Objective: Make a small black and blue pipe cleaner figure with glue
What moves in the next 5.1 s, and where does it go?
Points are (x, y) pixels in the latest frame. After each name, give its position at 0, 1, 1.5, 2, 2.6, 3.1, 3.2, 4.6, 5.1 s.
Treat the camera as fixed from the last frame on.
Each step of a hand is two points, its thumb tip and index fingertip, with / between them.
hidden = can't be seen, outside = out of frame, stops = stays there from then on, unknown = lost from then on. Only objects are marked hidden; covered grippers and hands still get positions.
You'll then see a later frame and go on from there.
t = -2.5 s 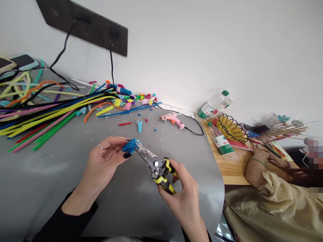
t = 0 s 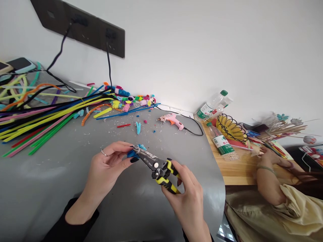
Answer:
yellow and black wire stripper pliers: (158, 168) (158, 169) (158, 170) (165, 163) (164, 136) (158, 134) stops
blue folded pipe cleaner bundle: (135, 152) (134, 156) (132, 158) (137, 153) (123, 146) (133, 153) (136, 157) (145, 165) (144, 167)
left hand: (135, 156)/(130, 151) (131, 154)/(133, 148) (130, 155)/(133, 152) (133, 154)/(134, 147) (119, 147)/(119, 142) (132, 156)/(132, 149) (134, 159)/(137, 154) (142, 165)/(140, 166) (141, 165)/(140, 159)
right hand: (172, 180)/(168, 164) (167, 185)/(164, 162) (169, 183)/(166, 162) (173, 175)/(170, 159) (169, 146)/(167, 132) (136, 161)/(136, 141) (136, 166)/(137, 149) (144, 169)/(148, 170) (143, 173)/(142, 162)

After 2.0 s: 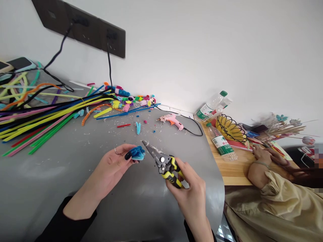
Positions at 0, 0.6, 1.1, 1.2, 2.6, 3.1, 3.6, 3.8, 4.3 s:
yellow and black wire stripper pliers: (165, 163) (163, 136) (158, 134) stops
blue folded pipe cleaner bundle: (137, 153) (123, 146) (133, 153) (136, 156) (145, 165) (144, 167) (138, 196) (138, 206) (143, 236)
left hand: (133, 154)/(134, 147) (119, 147)/(118, 142) (132, 156)/(132, 149) (134, 159)/(137, 154) (142, 165)/(139, 166) (141, 165)/(139, 159) (132, 195)/(148, 188) (133, 204)/(143, 204) (137, 212)/(132, 236)
right hand: (173, 175)/(170, 159) (169, 146)/(167, 132) (135, 161)/(136, 141) (136, 165)/(136, 149) (144, 168)/(147, 170) (143, 173)/(142, 162) (148, 187)/(139, 200) (151, 196)/(141, 218) (157, 219)/(151, 236)

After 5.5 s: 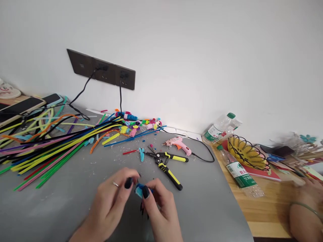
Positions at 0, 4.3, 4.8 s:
blue folded pipe cleaner bundle: (142, 191) (146, 175) (146, 175)
pink hot glue gun: (178, 144) (188, 132) (181, 137)
bunch of long multicolored pipe cleaners: (58, 149) hidden (41, 149)
right hand: (143, 186)/(141, 200) (192, 142)/(194, 147) (133, 134)/(131, 119)

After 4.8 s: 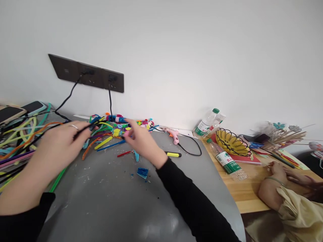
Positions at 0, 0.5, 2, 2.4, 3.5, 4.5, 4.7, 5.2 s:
blue folded pipe cleaner bundle: (143, 173) (143, 173) (144, 170) (141, 170) (138, 174) (136, 179) (137, 180) (136, 182)
black pipe cleaner: (85, 128) (107, 145) (165, 170) (181, 171) (150, 186) (153, 189) (156, 188) (142, 196)
bunch of long multicolored pipe cleaners: (30, 158) (38, 162) (66, 148) stops
left hand: (92, 129)/(94, 128) (86, 139)/(89, 131) (147, 166)/(146, 164) (140, 163)/(143, 160) (131, 163)/(142, 165) (132, 166)/(139, 163) (133, 167)/(138, 162) (130, 169)/(136, 162)
right hand: (127, 136)/(123, 121) (117, 122)/(111, 132) (171, 173)/(161, 183) (183, 179)/(173, 173) (141, 180)/(138, 188) (139, 178)/(136, 189) (140, 177)/(139, 191) (136, 185)/(135, 184)

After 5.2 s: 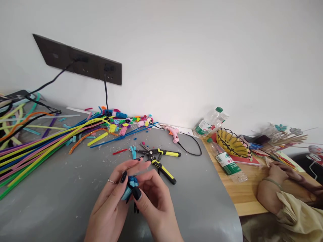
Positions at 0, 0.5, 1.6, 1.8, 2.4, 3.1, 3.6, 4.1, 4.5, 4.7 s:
blue folded pipe cleaner bundle: (131, 186) (130, 182) (126, 187) (125, 188) (122, 189) (130, 203) (130, 187) (124, 182) (124, 184) (128, 185)
black pipe cleaner: (137, 203) (145, 199) (142, 201) (141, 204) (139, 207) (143, 201) (143, 198) (146, 204) (145, 200) (151, 202)
left hand: (124, 172)/(131, 163) (125, 172)/(134, 173) (124, 177)/(120, 188) (122, 176)/(119, 187) (122, 176)/(119, 187) (124, 192)/(126, 198) (119, 184)/(120, 182) (124, 186)/(121, 177) (122, 189)/(120, 179) (125, 188)/(128, 180)
right hand: (131, 192)/(130, 188) (132, 192)/(129, 188) (134, 198)/(127, 206) (133, 197)/(125, 203) (126, 202)/(127, 206) (129, 211)/(138, 195) (131, 197)/(132, 196) (135, 195)/(127, 189) (133, 192)/(131, 194) (135, 192)/(130, 199)

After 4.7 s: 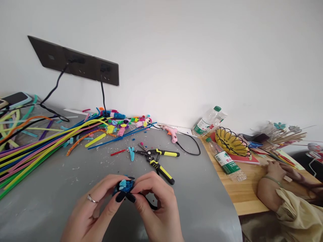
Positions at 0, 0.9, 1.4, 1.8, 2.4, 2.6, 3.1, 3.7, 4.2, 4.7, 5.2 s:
blue folded pipe cleaner bundle: (126, 186) (122, 190) (117, 190) (119, 196) (125, 187) (127, 184) (125, 182) (123, 179) (125, 180) (126, 185) (126, 185)
black pipe cleaner: (148, 202) (143, 205) (128, 200) (132, 195) (135, 183) (137, 181) (136, 183) (133, 183) (144, 198) (145, 202) (145, 206)
left hand: (122, 189)/(125, 181) (113, 194)/(118, 185) (106, 186)/(115, 188) (110, 188)/(119, 192) (114, 193)/(127, 180) (117, 191)/(128, 178) (116, 186)/(127, 173) (109, 184)/(118, 176) (123, 186)/(127, 174) (128, 191)/(131, 180) (125, 189)/(128, 177)
right hand: (132, 193)/(127, 200) (121, 200)/(114, 208) (132, 197)/(125, 203) (134, 187)/(126, 193) (140, 180)/(133, 184) (142, 178)/(130, 178) (138, 180)/(126, 180) (136, 183)/(124, 184) (137, 187)/(126, 193) (136, 193)/(126, 200) (134, 198)/(130, 197)

